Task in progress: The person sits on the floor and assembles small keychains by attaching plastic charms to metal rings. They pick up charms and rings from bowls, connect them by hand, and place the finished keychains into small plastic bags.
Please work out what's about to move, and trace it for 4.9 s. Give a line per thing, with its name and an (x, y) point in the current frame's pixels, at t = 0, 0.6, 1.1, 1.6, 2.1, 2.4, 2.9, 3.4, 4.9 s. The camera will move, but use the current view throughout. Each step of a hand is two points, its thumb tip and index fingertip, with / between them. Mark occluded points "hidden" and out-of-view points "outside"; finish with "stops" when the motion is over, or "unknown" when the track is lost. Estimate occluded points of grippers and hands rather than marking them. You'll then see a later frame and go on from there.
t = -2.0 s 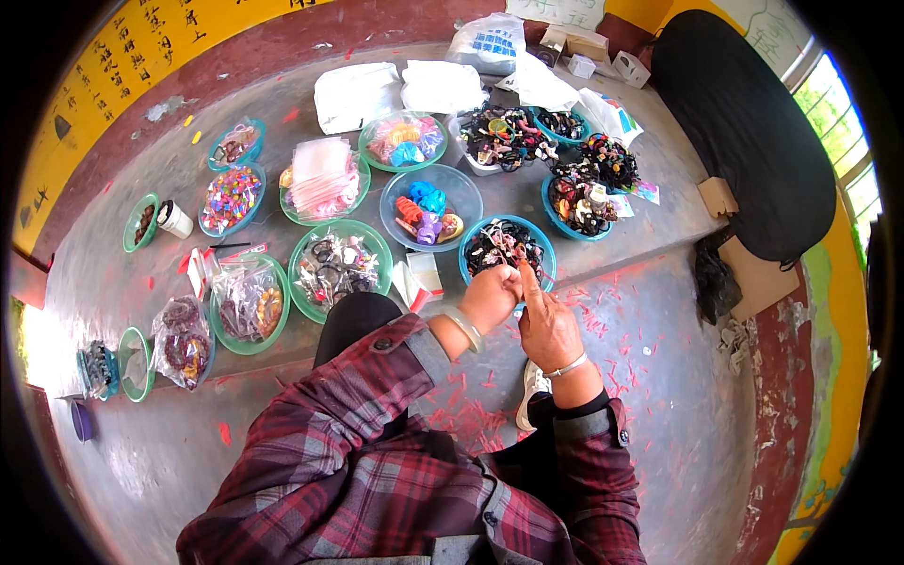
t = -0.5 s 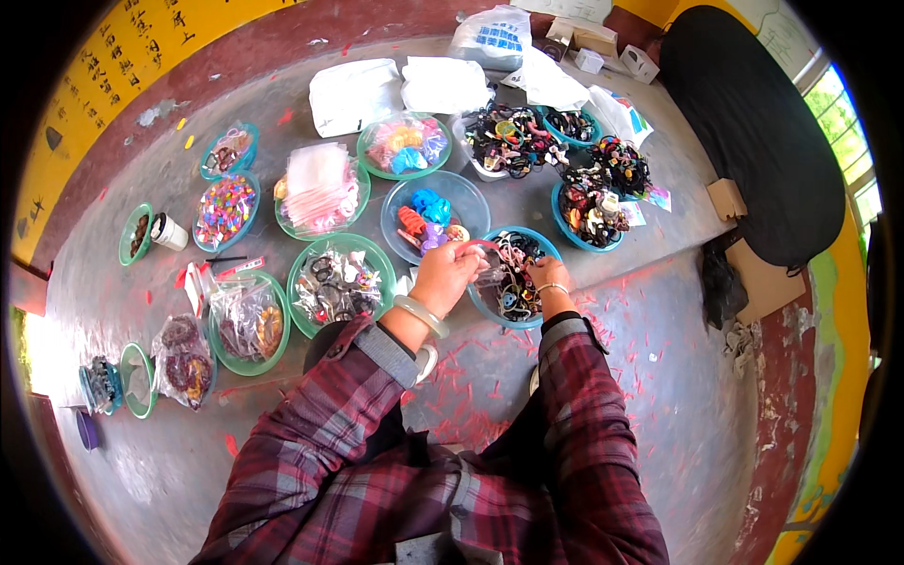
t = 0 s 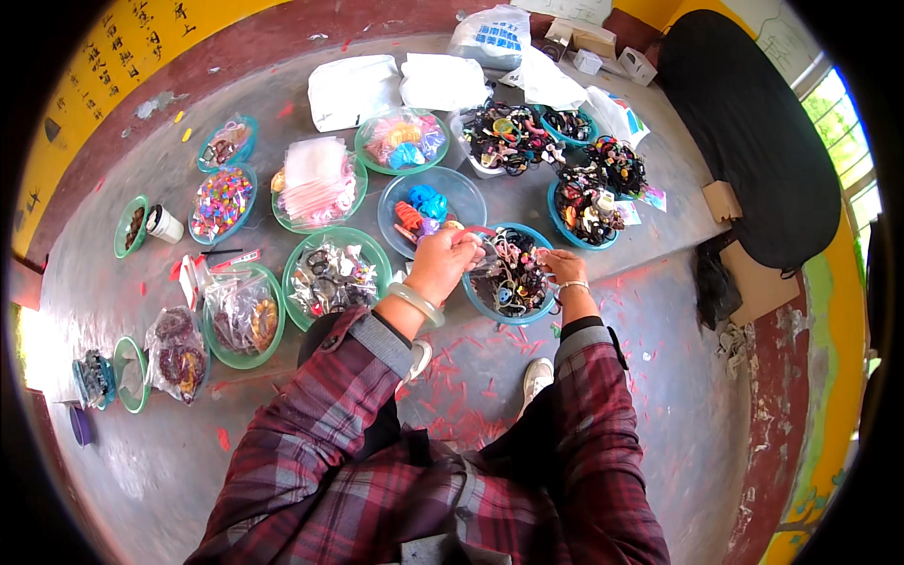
small clear plastic bag: (483, 251) (509, 266) (528, 274) (537, 282) stops
small ring with pink charm: (541, 257) (556, 259) (555, 261) (559, 271) (559, 266) (555, 275) (557, 263) (544, 269) hidden
left hand: (474, 241)/(481, 244) (509, 255)/(516, 257) (526, 254)/(532, 255) (543, 272)/(551, 269) (535, 264)/(544, 258) (538, 267)/(548, 262) (536, 265)/(546, 262) (537, 266)/(545, 263) (525, 273)/(521, 272)
right hand: (542, 253)/(542, 255) (562, 259)/(562, 245) (567, 255)/(566, 238) (563, 264)/(559, 246) (584, 253)/(585, 229) (577, 260)/(573, 233) (571, 258)/(577, 229) (547, 275)/(547, 244) (553, 275)/(557, 277)

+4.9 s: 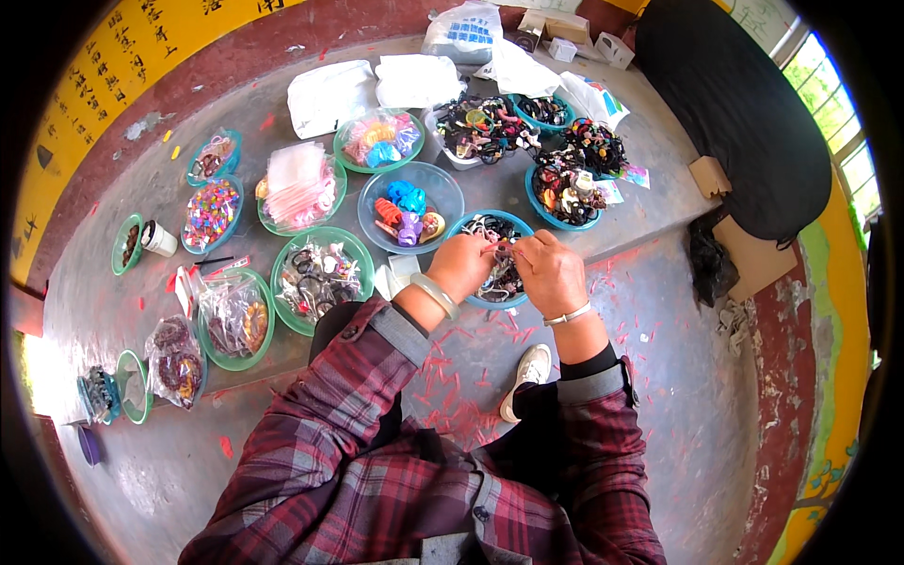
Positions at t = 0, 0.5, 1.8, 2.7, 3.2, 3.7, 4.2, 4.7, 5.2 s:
left hand: (497, 254)/(494, 253) (506, 263)/(511, 266) (506, 263)/(515, 267) (507, 258)/(517, 262) (502, 257)/(511, 262) (507, 255)/(517, 260) stops
right hand: (522, 251)/(526, 253) (516, 267)/(518, 263) (521, 269)/(519, 259) (517, 264)/(522, 258) (511, 271)/(521, 261) (517, 266)/(522, 264) (517, 269)/(518, 261) (518, 262)/(518, 253) (515, 258)/(513, 246)

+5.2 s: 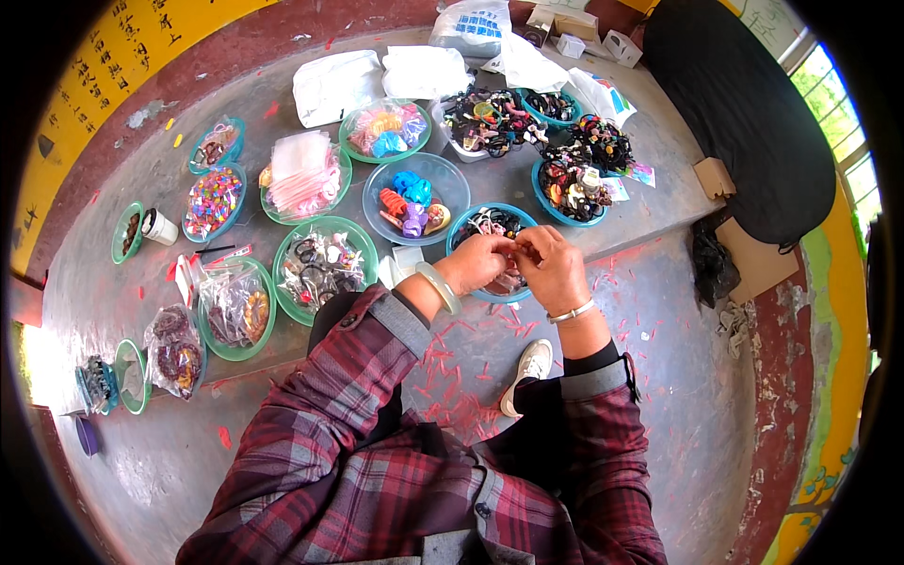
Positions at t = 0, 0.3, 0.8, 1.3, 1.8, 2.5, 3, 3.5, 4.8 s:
small clear plastic bag: (511, 271) (508, 271) (512, 272) (511, 264) (507, 259) (505, 255) (504, 263) (505, 263) (529, 233)
left hand: (510, 262)/(527, 255) (507, 260)/(528, 251) (509, 262)/(531, 257) (510, 236)/(523, 244) (504, 226)/(520, 232) (497, 220)/(515, 225) (509, 227)/(525, 234) (509, 231)/(523, 235) (524, 240)/(525, 244)
right hand: (523, 252)/(521, 240) (520, 259)/(515, 251) (518, 268)/(516, 258) (532, 259)/(527, 239) (530, 260)/(528, 236) (533, 256)/(534, 231) (523, 262)/(520, 245) (515, 272)/(505, 256) (551, 231)/(545, 234)

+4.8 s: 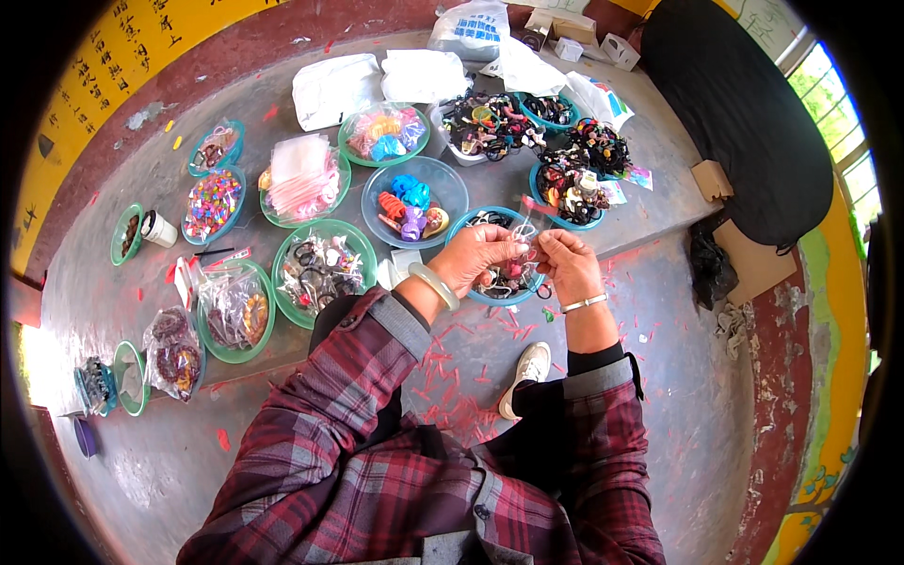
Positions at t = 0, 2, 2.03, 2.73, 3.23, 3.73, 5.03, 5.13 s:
small clear plastic bag: (525, 236) (508, 238) (508, 238) (504, 242) (500, 241) (506, 239) (514, 247) (513, 247)
small ring with pink charm: (516, 260) (504, 249) (504, 249) (501, 245) (498, 241) (501, 242) (509, 252) (507, 253)
thin red backing strip: (540, 206) (517, 205) (517, 205) (507, 210) hidden hidden (521, 225) (520, 225)
left hand: (521, 243)/(522, 247) (503, 224)/(510, 233) (503, 223)/(510, 233) (494, 215)/(504, 221) (481, 207)/(492, 214) (484, 213)/(496, 218) (500, 227)/(515, 229) (500, 226)/(514, 231)
right hand: (548, 233)/(542, 237) (529, 238)/(526, 241) (528, 240)/(525, 243) (525, 242)/(521, 243) (523, 247)/(518, 250) (520, 244)/(517, 248) (538, 236)/(532, 235) (539, 236)/(534, 235)

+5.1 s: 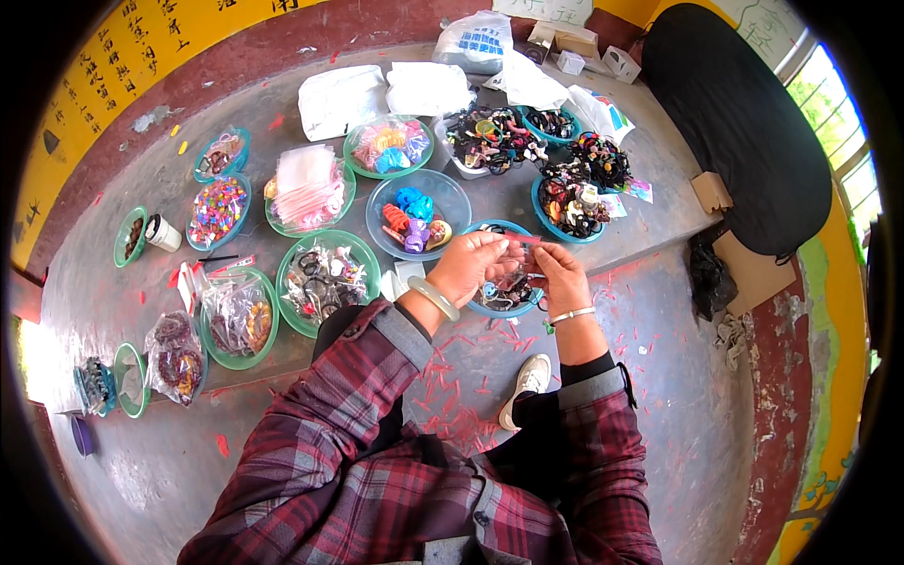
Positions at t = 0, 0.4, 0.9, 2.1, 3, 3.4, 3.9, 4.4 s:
small clear plastic bag: (516, 260) (513, 265) (507, 279) (506, 276) (509, 280) (508, 284) (516, 280) (515, 287)
left hand: (503, 240)/(516, 244) (511, 253)/(518, 249) (505, 271)/(512, 268) (508, 259)/(499, 269) (507, 275)/(517, 268) (513, 269)/(519, 261) (512, 266)/(513, 263) (517, 269)/(520, 267)
right hand: (541, 250)/(536, 248) (525, 258)/(528, 248) (519, 268)/(521, 268) (518, 265)/(519, 261) (523, 264)/(523, 264) (525, 264)/(526, 264) (525, 264)/(524, 259) (530, 264)/(531, 266)

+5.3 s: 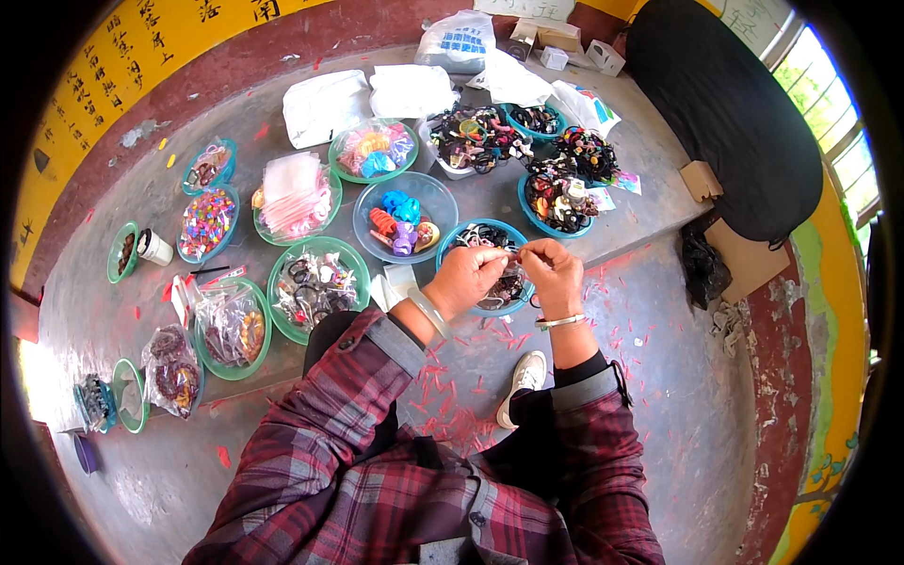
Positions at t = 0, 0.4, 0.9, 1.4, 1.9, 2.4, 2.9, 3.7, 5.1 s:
thin red backing strip: (514, 256) (518, 255) (535, 249) (601, 277) (607, 278) hidden hidden hidden hidden
left hand: (503, 262)/(509, 258) (501, 257)/(510, 256) (487, 242)/(498, 247) (483, 239)/(492, 246) (485, 244)/(495, 252) (491, 245)/(499, 255) (489, 246)/(497, 255) (493, 241)/(505, 246) (502, 259)/(508, 257)
right hand: (525, 254)/(524, 253) (530, 251)/(528, 250) (557, 245)/(555, 243) (608, 276)/(608, 273) (614, 275)/(617, 268) (629, 270)/(624, 271) (658, 265)/(636, 262) (523, 266)/(525, 265) (533, 269)/(525, 261)

